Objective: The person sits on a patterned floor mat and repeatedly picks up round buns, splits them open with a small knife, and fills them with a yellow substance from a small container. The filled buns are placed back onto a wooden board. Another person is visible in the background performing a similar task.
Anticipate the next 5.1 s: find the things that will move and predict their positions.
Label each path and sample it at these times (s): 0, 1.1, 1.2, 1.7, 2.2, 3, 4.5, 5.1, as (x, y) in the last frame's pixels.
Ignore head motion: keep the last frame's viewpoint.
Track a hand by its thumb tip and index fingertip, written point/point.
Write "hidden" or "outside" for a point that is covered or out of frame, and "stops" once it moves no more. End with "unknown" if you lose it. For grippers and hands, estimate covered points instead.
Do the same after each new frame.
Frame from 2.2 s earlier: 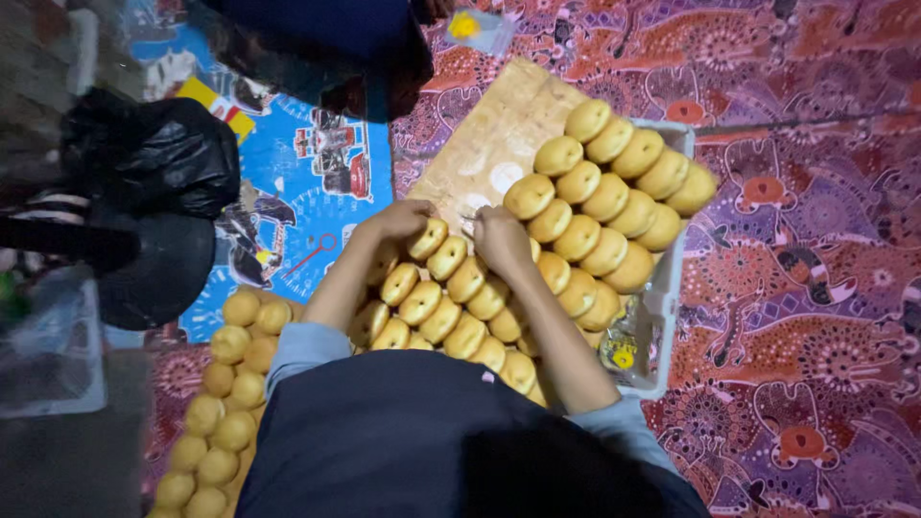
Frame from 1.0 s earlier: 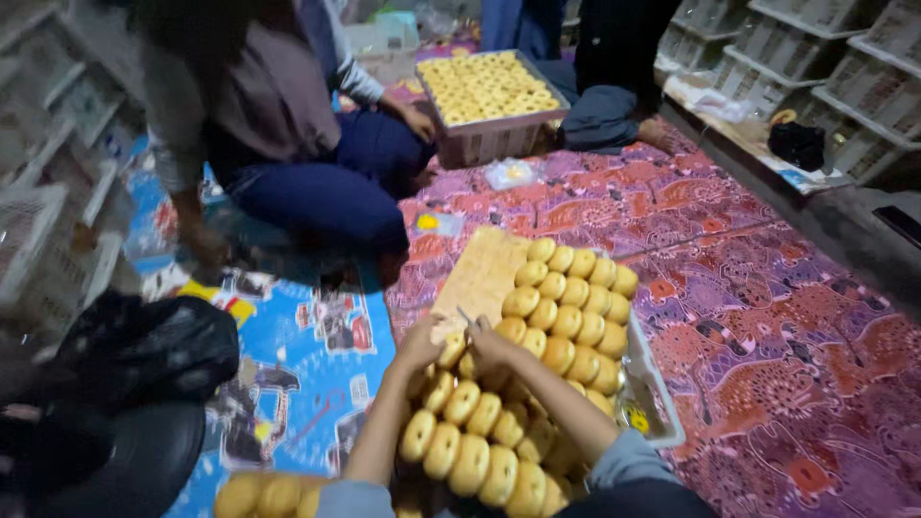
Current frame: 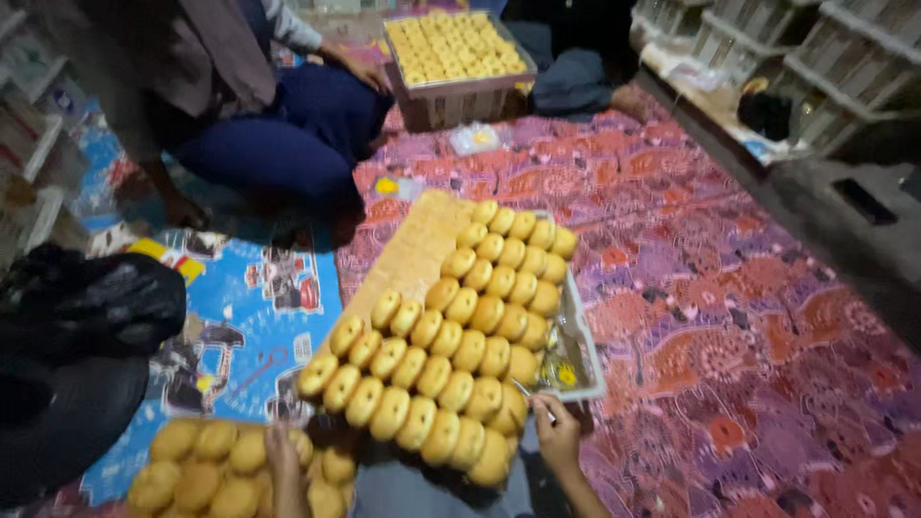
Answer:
small metal knife: (531, 399) (475, 459) (468, 470) (435, 478) (423, 504) (490, 453) hidden (483, 325)
round golden bun: (338, 463) (338, 463) (338, 463) (331, 481) (393, 499) (472, 475) (454, 412) (387, 332)
left hand: (283, 424)/(286, 424) (300, 490)/(286, 490) (307, 490)/(283, 493) (340, 480)/(322, 471) (370, 490)/(376, 471) (464, 448)/(471, 435) (466, 442)/(445, 385) (392, 353)/(388, 315)
right hand: (536, 401)/(532, 399) (499, 462)/(495, 463) (490, 463)/(486, 471) (452, 473)/(450, 475) outside/(443, 513) (487, 468)/(502, 478) (475, 387)/(484, 396) (497, 321)/(495, 319)

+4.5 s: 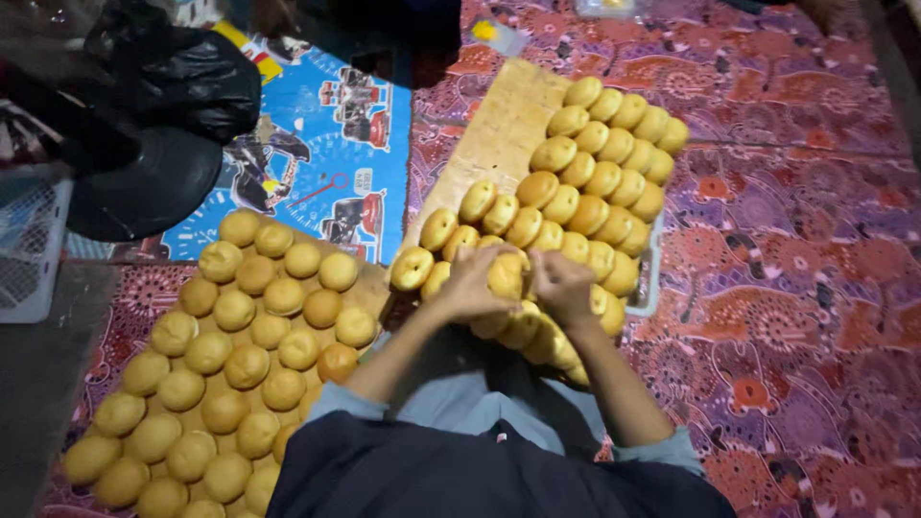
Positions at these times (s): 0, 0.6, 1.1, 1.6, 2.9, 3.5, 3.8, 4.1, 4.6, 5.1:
small metal knife: hidden (559, 205) hidden hidden (532, 325) (527, 287) (542, 303) (526, 311) (539, 318) hidden
round golden bun: (507, 276) (455, 188) stops
round golden bun: (338, 270) (338, 270) (338, 270) (337, 274) (375, 345) (479, 299) (488, 283) (496, 291) (511, 313) (512, 319)
left hand: (509, 306)/(505, 249) (454, 210)/(460, 172) (339, 246)/(329, 231) (348, 278)/(316, 271) (359, 341)/(356, 316) (455, 283)/(461, 272) (468, 265)/(478, 247) (499, 277)/(499, 260) (515, 297)/(517, 283) (516, 297)/(520, 285)
right hand: (536, 258)/(542, 269) (575, 205)/(574, 202) (476, 207)/(478, 170) (512, 182)/(510, 191) (530, 324)/(530, 318) (537, 290)/(538, 279) (555, 308)/(557, 308) (537, 311)/(546, 322) (543, 301)/(543, 314) (542, 300)/(541, 313)

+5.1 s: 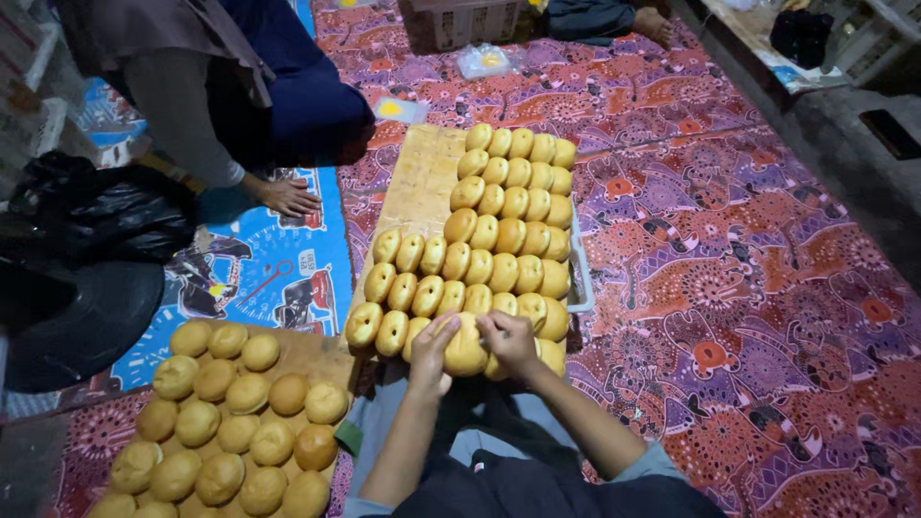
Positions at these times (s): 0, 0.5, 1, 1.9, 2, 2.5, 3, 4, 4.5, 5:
small metal knife: hidden hidden hidden hidden hidden (566, 255) (569, 289) (422, 330) (485, 349) hidden
round golden bun: (462, 344) (460, 349) (467, 348) (476, 329) (472, 314) (438, 222) stops
round golden bun: (260, 353) (260, 353) (260, 353) (260, 353) (260, 353) (260, 353) (260, 353) (388, 346) (470, 358) (462, 354)
left hand: (457, 322)/(460, 311) (441, 319)/(453, 312) (445, 323)/(457, 317) (456, 314)/(464, 305) (477, 310)/(469, 291) (442, 233)/(441, 203) (359, 239)/(348, 223) (365, 337)/(368, 315) (461, 336)/(467, 330) (448, 333)/(453, 327)
right hand: (480, 318)/(484, 330) (468, 324)/(476, 337) (473, 320)/(483, 335) (487, 300)/(495, 316) (487, 289)/(494, 303) (587, 237)/(582, 248) (587, 276)/(579, 281) (433, 332)/(436, 327) (483, 341)/(491, 349) (476, 334)/(479, 335)

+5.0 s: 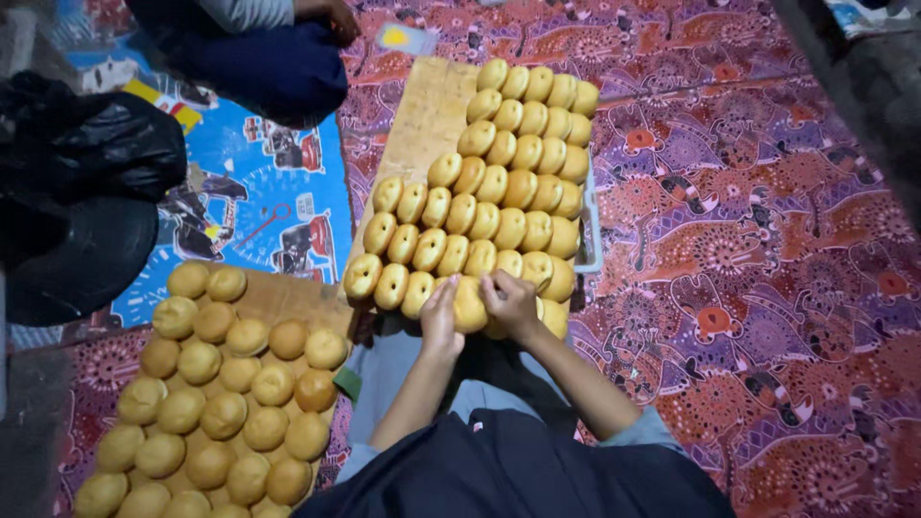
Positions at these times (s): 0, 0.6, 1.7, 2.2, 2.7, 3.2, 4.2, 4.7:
small metal knife: hidden hidden (522, 217) (441, 248) hidden hidden (521, 170) (579, 205)
round golden bun: (468, 304) (477, 251) (423, 154) stops
round golden bun: (226, 283) (226, 283) (221, 254) (362, 248) (469, 299) (483, 294) (409, 144) (394, 151)
left hand: (454, 283)/(460, 276) (482, 280)/(476, 225) (215, 250)/(184, 260) (335, 250)/(323, 235) (463, 279)/(471, 269) (470, 274)/(479, 268) (417, 162)/(401, 121) (402, 164)/(376, 120)
right hand: (483, 286)/(486, 287) (508, 229)/(513, 239) (539, 197)/(537, 209) (447, 243)/(453, 241) (486, 285)/(494, 293) (512, 270)/(512, 284) (541, 148)/(536, 161) (602, 182)/(595, 204)

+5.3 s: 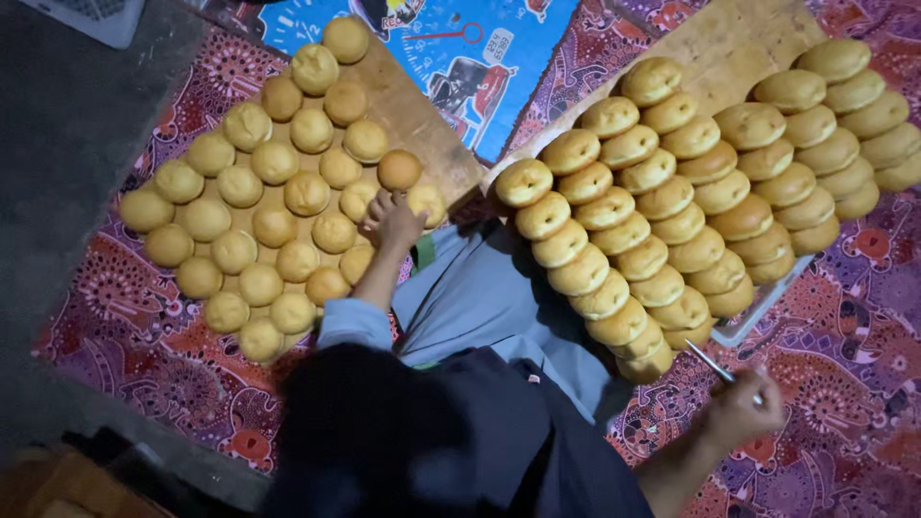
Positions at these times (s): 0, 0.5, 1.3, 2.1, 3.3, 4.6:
small metal knife: (717, 367) (548, 300) hidden hidden (846, 423) (649, 389)
round golden bun: (423, 206) (481, 241) (578, 309) (632, 287) (754, 90) (754, 90)
round golden bun: (366, 141) (366, 141) (366, 141) (366, 141) (366, 141) (610, 344)
left hand: (423, 214)/(394, 186) (473, 246)/(463, 219) (596, 305)/(605, 288) (646, 263)/(652, 249) (494, 43)/(483, 14) (644, 345)/(656, 332)
right hand: (760, 364)/(739, 374) (567, 317)/(572, 307) (636, 337)/(630, 353) (685, 284)/(678, 300) (883, 428)/(863, 418) (670, 380)/(666, 398)

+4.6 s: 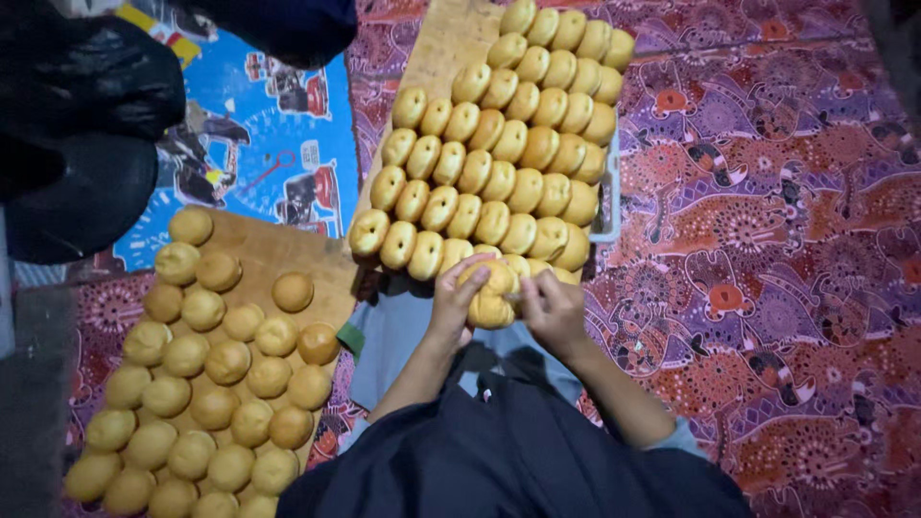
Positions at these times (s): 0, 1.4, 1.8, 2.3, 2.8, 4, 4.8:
small metal knife: (514, 298) (591, 157) (661, 199) (631, 237) (490, 273) (495, 308) (566, 199)
round golden bun: (489, 292) (477, 129) (449, 93) (450, 75) stops
round darker brown bun: (294, 291) (294, 291) (294, 291) (294, 281) (296, 277) (455, 308) (463, 287)
left hand: (488, 270)/(496, 258) (475, 149)/(474, 114) (443, 107)/(446, 70) (313, 268)/(312, 284) (299, 269)/(268, 274) (446, 283)/(460, 270) (446, 253)/(453, 244)
right hand: (521, 281)/(530, 296) (620, 136)/(617, 137) (687, 181)/(676, 202) (654, 214)/(647, 230) (507, 246)/(508, 256) (475, 293)/(484, 304) (460, 258)/(472, 268)

